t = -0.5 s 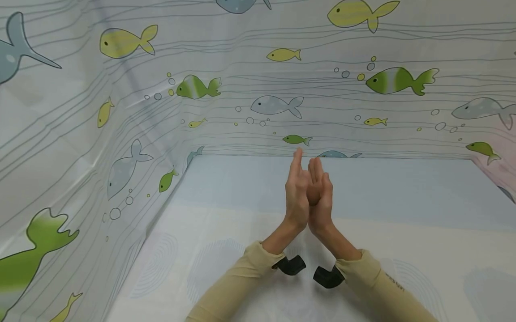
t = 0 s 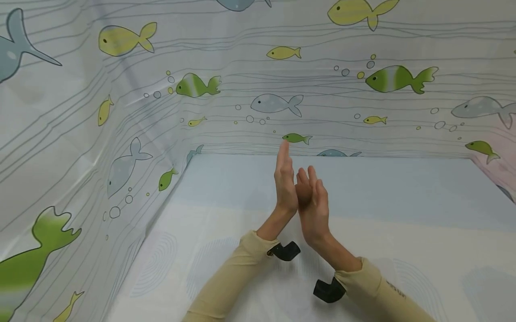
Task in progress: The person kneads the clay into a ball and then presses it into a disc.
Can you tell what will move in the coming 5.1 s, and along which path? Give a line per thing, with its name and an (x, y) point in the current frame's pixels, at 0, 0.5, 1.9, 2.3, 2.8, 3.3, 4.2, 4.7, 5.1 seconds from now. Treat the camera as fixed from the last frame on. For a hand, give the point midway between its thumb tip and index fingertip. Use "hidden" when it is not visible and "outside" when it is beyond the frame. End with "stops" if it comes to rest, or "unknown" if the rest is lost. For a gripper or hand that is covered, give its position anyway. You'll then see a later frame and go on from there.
brown clay ball: (303, 193) (301, 195) (307, 195) (302, 192) (303, 194) (316, 194) (306, 192) (299, 194) (310, 193)
left hand: (283, 150) (281, 150) (292, 156) (281, 142) (286, 154) (303, 168) (291, 155) (279, 151) (295, 159)
right hand: (311, 172) (313, 177) (317, 167) (300, 176) (320, 176) (331, 160) (317, 171) (312, 176) (322, 163)

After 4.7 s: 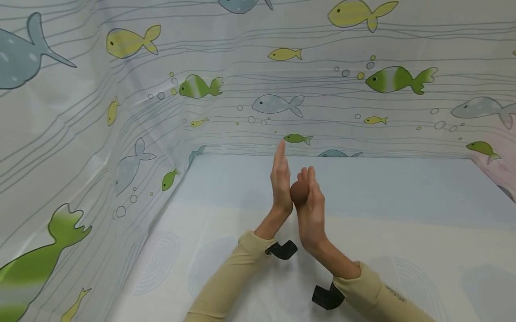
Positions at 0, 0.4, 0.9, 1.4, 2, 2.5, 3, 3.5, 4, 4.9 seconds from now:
brown clay ball: (299, 192) (310, 192) (323, 187) (320, 192) (303, 189) (304, 188) (320, 191) (323, 189) (302, 190) (320, 185)
left hand: (279, 151) (295, 158) (313, 168) (309, 167) (281, 147) (284, 156) (310, 171) (314, 175) (282, 154) (311, 163)
right hand: (311, 174) (321, 162) (339, 149) (330, 158) (312, 173) (323, 166) (332, 156) (344, 148) (311, 171) (332, 148)

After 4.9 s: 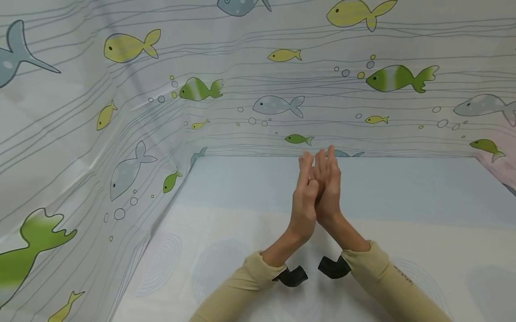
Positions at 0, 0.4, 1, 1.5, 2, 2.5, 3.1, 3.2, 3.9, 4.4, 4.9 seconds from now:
brown clay ball: (317, 189) (319, 188) (307, 190) (304, 191) (315, 190) (318, 192) (305, 193) (304, 192) (312, 188) (324, 186) (319, 190)
left hand: (307, 167) (308, 173) (290, 160) (289, 160) (303, 170) (307, 179) (289, 163) (289, 161) (299, 162) (312, 174) (305, 171)
right hand: (330, 152) (339, 145) (317, 168) (314, 173) (327, 161) (334, 155) (313, 174) (313, 173) (325, 162) (345, 148) (332, 159)

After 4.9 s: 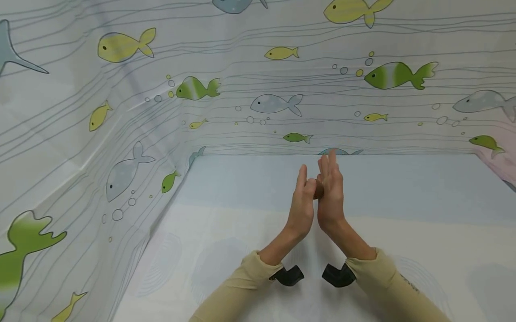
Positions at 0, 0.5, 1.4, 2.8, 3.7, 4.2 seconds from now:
brown clay ball: (317, 189) (301, 189) (321, 183) (311, 181) (321, 181) (312, 183)
left hand: (303, 170) (287, 157) (312, 168) (298, 158) (311, 175) (298, 170)
right hand: (330, 158) (301, 180) (339, 151) (325, 158) (341, 147) (323, 154)

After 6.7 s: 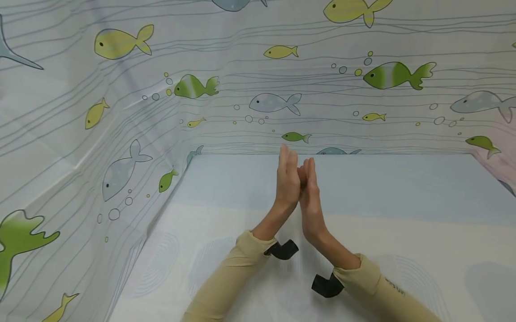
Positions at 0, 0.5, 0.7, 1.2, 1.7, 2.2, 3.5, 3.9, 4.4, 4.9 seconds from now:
brown clay ball: (302, 176) (304, 176) (310, 179) (314, 182) (303, 183) (291, 178) (319, 178) (302, 180) (292, 182) (309, 181)
left hand: (284, 147) (286, 149) (292, 156) (302, 173) (297, 169) (279, 149) (304, 169) (287, 150) (279, 148) (297, 165)
right hand: (310, 167) (297, 170) (306, 161) (330, 152) (319, 161) (310, 168) (337, 146) (314, 166) (308, 173) (326, 154)

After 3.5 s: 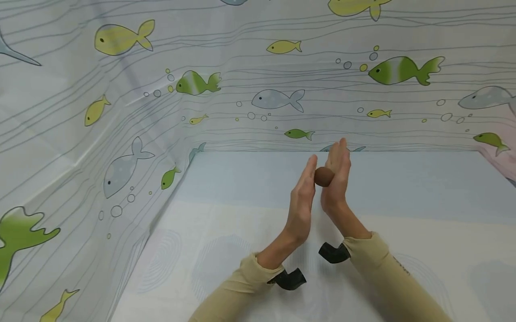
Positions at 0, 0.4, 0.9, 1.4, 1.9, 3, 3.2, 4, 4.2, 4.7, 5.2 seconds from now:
brown clay ball: (323, 176) (306, 179) (295, 180) (312, 180) (320, 180) (302, 179) (298, 177) (322, 176) (325, 178) (306, 181) (307, 179)
left hand: (308, 167) (290, 148) (282, 145) (301, 163) (308, 171) (291, 151) (285, 145) (309, 165) (313, 172) (294, 161) (295, 153)
right hand: (341, 144) (318, 164) (311, 171) (330, 152) (340, 144) (317, 159) (307, 161) (340, 142) (345, 141) (318, 160) (302, 169)

